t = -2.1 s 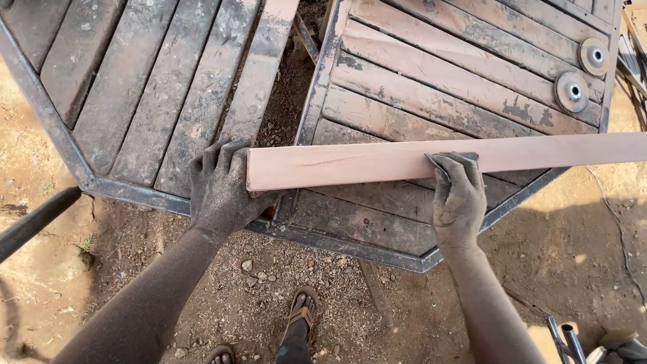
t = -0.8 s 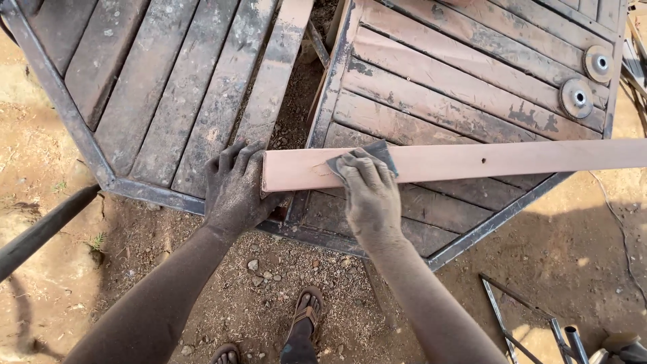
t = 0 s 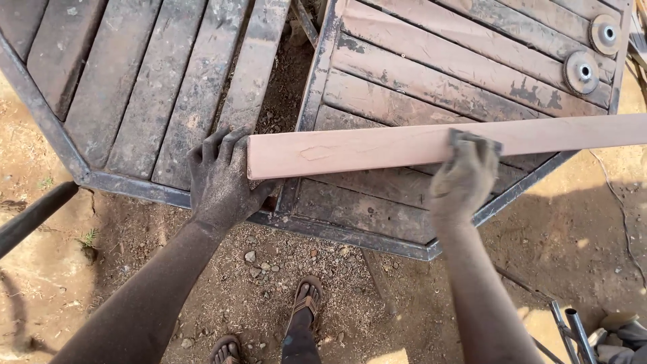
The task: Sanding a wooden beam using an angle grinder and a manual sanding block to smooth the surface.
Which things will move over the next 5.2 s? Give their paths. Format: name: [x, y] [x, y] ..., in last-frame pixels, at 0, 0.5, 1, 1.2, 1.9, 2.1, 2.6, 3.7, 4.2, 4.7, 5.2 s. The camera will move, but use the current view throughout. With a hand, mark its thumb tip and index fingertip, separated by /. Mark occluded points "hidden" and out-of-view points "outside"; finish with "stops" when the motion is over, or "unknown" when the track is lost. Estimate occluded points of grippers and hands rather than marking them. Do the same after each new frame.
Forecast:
dark gray sandpaper piece: [473, 145] [462, 145] [402, 136] [503, 143] [539, 149] [346, 150] [554, 139] [583, 135] [551, 128] [451, 153] [513, 154]
left hand: [277, 183]/[254, 140] [276, 185]/[252, 142] [276, 186]/[253, 144] [277, 181]/[252, 138] [273, 186]/[253, 140] [271, 185]/[252, 141] [265, 181]/[245, 132] [376, 103]/[353, 125] [366, 109]/[349, 124] [367, 112]/[354, 127] [368, 114]/[353, 127]
right hand: [441, 153]/[445, 148] [437, 150]/[440, 148] [379, 152]/[371, 147] [493, 140]/[489, 136] [522, 151]/[524, 144] [321, 170]/[324, 161] [533, 143]/[540, 129] [537, 139]/[538, 134] [513, 143]/[509, 135] [425, 177]/[425, 158] [484, 158]/[489, 147]

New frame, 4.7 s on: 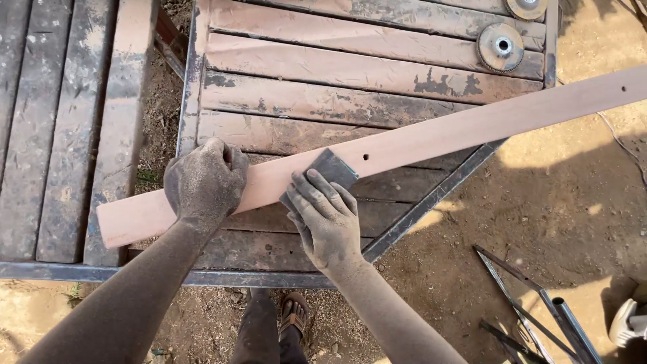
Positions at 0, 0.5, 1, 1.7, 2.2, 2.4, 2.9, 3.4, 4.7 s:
long narrow pinkish wooden beam: [366, 156] [363, 159] [365, 155] [363, 155] [366, 157] [368, 152] [361, 154] [364, 155] [224, 153]
dark gray sandpaper piece: [322, 179] [395, 166] [469, 138] [419, 142] [431, 152] [480, 140] [519, 115] [446, 124] [504, 139]
left hand: [233, 151]/[227, 167] [235, 153]/[224, 168] [235, 151]/[226, 168] [235, 152]/[226, 167] [239, 150]/[229, 165] [237, 149]/[229, 165] [235, 152]/[228, 166] [234, 151]/[226, 165] [204, 186]/[207, 131]
right hand: [296, 211]/[296, 190] [365, 176]/[372, 161] [436, 142]/[441, 132] [395, 167]/[397, 148] [411, 163]/[413, 147] [439, 152]/[443, 135] [486, 119]/[489, 106] [418, 148]/[412, 130] [470, 152]/[477, 131]

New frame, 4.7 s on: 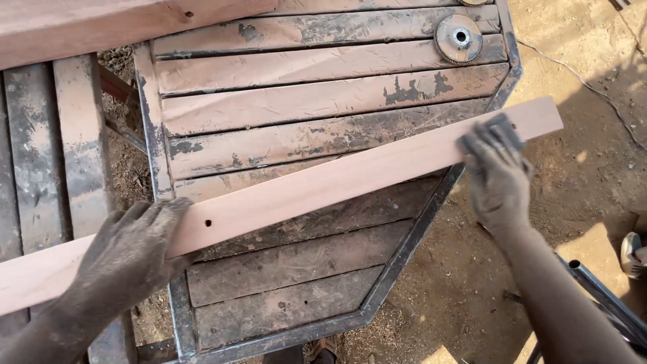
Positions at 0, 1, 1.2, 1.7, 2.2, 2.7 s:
long narrow pinkish wooden beam: [210, 221] [238, 216] [231, 213] [235, 215] [228, 212] [222, 215]
dark gray sandpaper piece: [490, 139] [320, 174] [412, 152] [370, 174] [537, 138] [543, 114]
left hand: [198, 262]/[187, 203] [254, 166]/[246, 185] [250, 161]/[243, 186] [253, 162]/[246, 187] [250, 163]/[243, 185] [243, 166]/[237, 188]
right hand: [459, 159]/[461, 136] [299, 201]/[297, 178] [389, 184]/[384, 160] [347, 198]/[348, 176] [507, 138]/[510, 126] [515, 114]/[515, 100]

